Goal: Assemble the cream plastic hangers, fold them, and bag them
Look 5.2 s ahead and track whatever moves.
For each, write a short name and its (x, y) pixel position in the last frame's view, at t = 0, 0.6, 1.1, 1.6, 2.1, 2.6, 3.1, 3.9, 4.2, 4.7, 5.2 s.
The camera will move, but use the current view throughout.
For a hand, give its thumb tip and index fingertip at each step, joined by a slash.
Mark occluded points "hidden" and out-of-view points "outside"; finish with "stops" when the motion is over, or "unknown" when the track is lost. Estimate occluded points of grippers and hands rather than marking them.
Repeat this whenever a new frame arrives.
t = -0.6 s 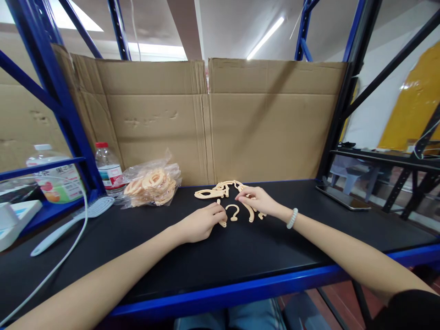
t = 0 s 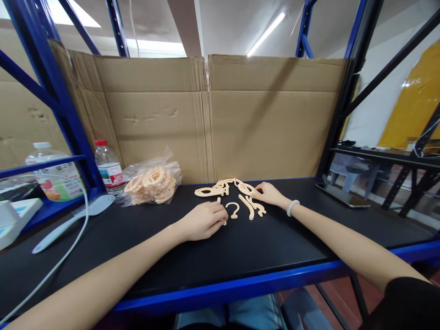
cream folding plastic hanger: (247, 189) (251, 185) (229, 203) (228, 207) (221, 200) hidden hidden hidden hidden (216, 237) (206, 219)
cream hanger tip with clip: hidden hidden hidden hidden hidden hidden hidden hidden hidden (249, 210) (256, 189)
left hand: (224, 221)/(225, 225) (217, 214)/(224, 217) (223, 199)/(222, 192) (224, 199)/(225, 199) (210, 185)/(212, 183) (229, 208)/(231, 207) (230, 202)/(229, 206) (234, 209)/(235, 218) (234, 210)/(235, 222) (236, 219)/(233, 233) (223, 202)/(228, 207)
right hand: (250, 195)/(253, 196) (258, 185)/(258, 182) (240, 195)/(236, 188) (238, 197)/(231, 188) (239, 195)/(241, 196) (240, 192)/(245, 188) (237, 197)/(239, 192) (234, 205)/(234, 206) (233, 206)/(234, 210) (237, 211)/(235, 225) (258, 199)/(252, 189)

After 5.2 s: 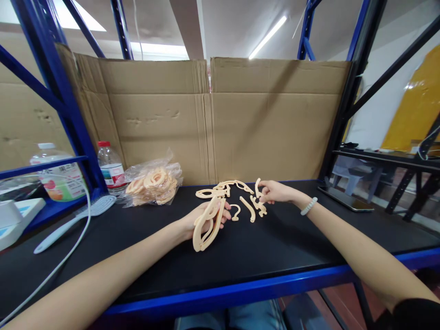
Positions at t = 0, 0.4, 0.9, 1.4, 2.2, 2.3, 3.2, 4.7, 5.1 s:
cream folding plastic hanger: (208, 223) (213, 223) (217, 220) (218, 218) (221, 210) (220, 209) (209, 203) (219, 213) (222, 213)
cream hanger tip with clip: (258, 191) (261, 206) stops
left hand: (224, 204)/(229, 209) (222, 200)/(225, 205) (221, 207)/(225, 201) (215, 195)/(226, 203) (223, 197)/(221, 205) (223, 196)/(220, 205) (210, 193)/(209, 201) (224, 200)/(226, 204) (226, 204)/(227, 208)
right hand: (260, 201)/(253, 191) (262, 207)/(257, 194) (245, 201)/(240, 195) (229, 234)/(228, 231) (237, 218)/(237, 223) (239, 215)/(237, 222) (250, 224)/(247, 224) (231, 223)/(232, 224) (234, 205)/(227, 199)

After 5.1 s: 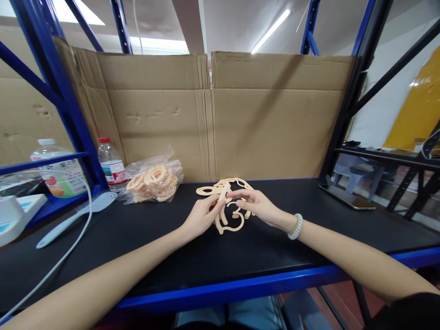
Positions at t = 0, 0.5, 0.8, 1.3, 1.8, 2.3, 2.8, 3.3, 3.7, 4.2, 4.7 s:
cream folding plastic hanger: (223, 210) (220, 213) (217, 218) (216, 219) (206, 219) (211, 211) (217, 213) (225, 202) (222, 206) (212, 201) (214, 211)
left hand: (226, 201)/(227, 205) (223, 206)/(225, 198) (222, 210)/(223, 208) (221, 212)/(222, 212) (217, 196)/(218, 206) (212, 194)/(213, 200) (215, 193)/(215, 199) (224, 209)/(231, 204) (230, 218)/(225, 216) (223, 215)/(223, 221) (212, 214)/(218, 216)
right hand: (234, 203)/(227, 197) (234, 199)/(233, 204) (232, 205)/(230, 215) (231, 209)/(236, 220) (251, 192)/(247, 193) (266, 197)/(256, 203) (229, 229)/(227, 223) (230, 221)/(236, 217) (230, 223)/(237, 221) (228, 219)/(234, 219) (234, 206)/(236, 205)

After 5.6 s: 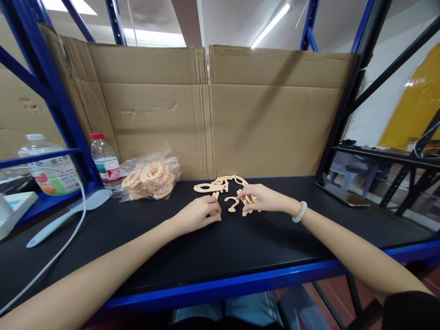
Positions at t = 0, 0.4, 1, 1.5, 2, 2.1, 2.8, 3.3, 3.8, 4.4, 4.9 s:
cream folding plastic hanger: (214, 198) (214, 197) (212, 195) (209, 207) stops
cream folding plastic hanger: (208, 187) (208, 187) (208, 187) (208, 187) (210, 188) (209, 189) (222, 181) (224, 198) (217, 192) (225, 197) (214, 216)
left hand: (221, 217)/(219, 218) (220, 217)/(219, 218) (220, 215)/(218, 217) (210, 197)/(211, 197) (202, 195)/(203, 192) (200, 194)/(202, 193) (212, 188)/(213, 187) (224, 195)/(224, 196) (214, 184)/(209, 190) (228, 194)/(225, 199) (231, 207)/(231, 213)
right hand: (241, 212)/(238, 204) (244, 212)/(243, 212) (261, 212)/(254, 203) (249, 192)/(248, 187) (246, 184)/(245, 187) (246, 184)/(246, 187) (237, 189)/(237, 192) (235, 196)/(239, 201) (240, 188)/(240, 195) (242, 186)/(244, 184) (232, 204)/(232, 203)

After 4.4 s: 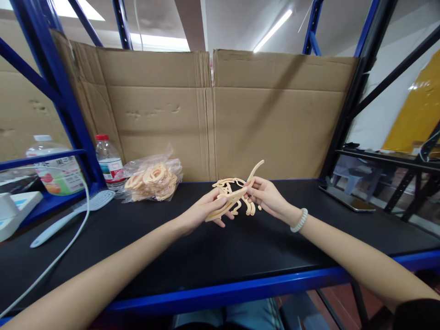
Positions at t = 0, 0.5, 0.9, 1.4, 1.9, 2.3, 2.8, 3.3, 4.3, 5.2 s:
cream folding plastic hanger: (230, 201) (219, 219) (219, 226) (218, 231) (216, 238) (207, 215) (209, 214) (218, 219) (222, 205) (214, 202)
cream hanger tip with clip: hidden hidden hidden hidden (259, 211) (258, 185) (260, 196) (260, 198) hidden hidden
left hand: (231, 197)/(228, 202) (235, 209)/(234, 216) (235, 209)/(234, 223) (236, 214)/(230, 228) (237, 216)/(237, 233) (227, 202)/(230, 204) (219, 192)/(224, 195) (225, 206)/(227, 200) (224, 193)/(221, 197) (215, 190)/(214, 200)
right hand: (246, 189)/(247, 187) (235, 207)/(235, 206) (236, 206)/(236, 208) (243, 208)/(237, 218) (244, 208)/(239, 220) (259, 191)/(254, 184) (260, 193)/(259, 191) (224, 246)/(227, 239) (237, 210)/(239, 215) (259, 211)/(256, 211)

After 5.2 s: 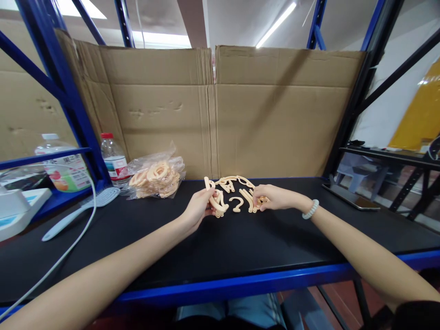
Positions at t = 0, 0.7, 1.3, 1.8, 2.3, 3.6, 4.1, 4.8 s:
cream folding plastic hanger: (216, 199) (218, 202) (224, 205) (226, 207) (226, 208) (208, 236) (197, 235) (219, 206)
left hand: (217, 187)/(216, 197) (219, 191)/(220, 199) (229, 195)/(228, 202) (231, 197)/(230, 204) (230, 199)/(231, 203) (225, 210)/(225, 207) (220, 197)/(217, 208) (204, 185)/(206, 190)
right hand: (260, 208)/(258, 208) (263, 201)/(257, 205) (248, 194)/(241, 190) (236, 216)/(238, 218) (238, 203)/(229, 195) (236, 206)/(237, 216) (250, 186)/(247, 194) (265, 192)/(255, 197)

